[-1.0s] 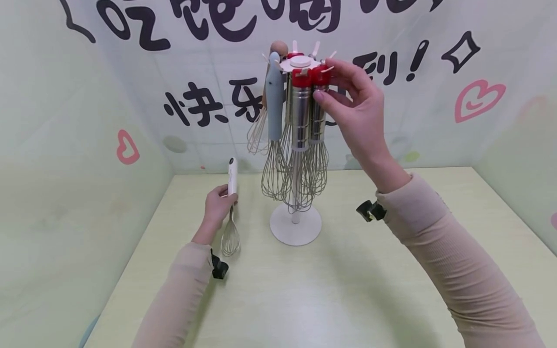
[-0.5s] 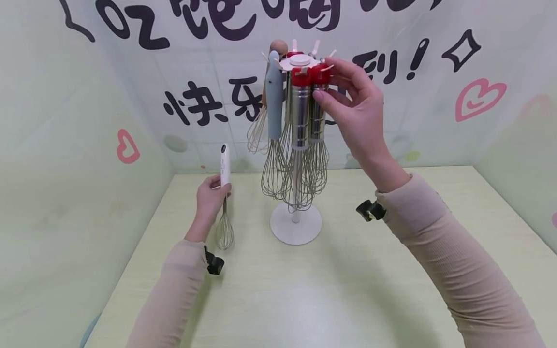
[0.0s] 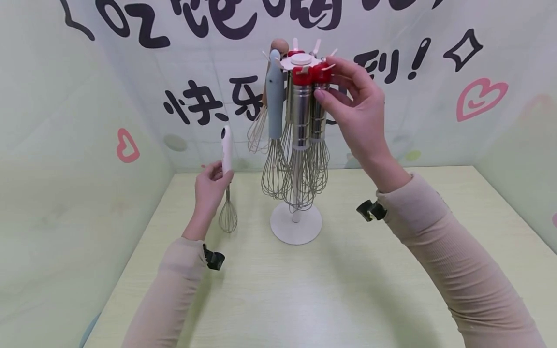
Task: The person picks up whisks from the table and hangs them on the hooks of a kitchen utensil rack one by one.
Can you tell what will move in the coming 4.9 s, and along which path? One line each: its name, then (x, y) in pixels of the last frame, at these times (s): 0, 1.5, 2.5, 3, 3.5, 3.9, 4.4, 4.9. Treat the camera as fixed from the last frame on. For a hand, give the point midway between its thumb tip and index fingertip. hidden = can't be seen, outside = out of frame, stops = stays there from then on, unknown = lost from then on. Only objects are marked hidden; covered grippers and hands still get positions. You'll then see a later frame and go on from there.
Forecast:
white-handled whisk: (227, 178) (243, 143) (256, 131) (260, 128) stops
left hand: (221, 166) (237, 137) (250, 126) (253, 121) (255, 120) stops

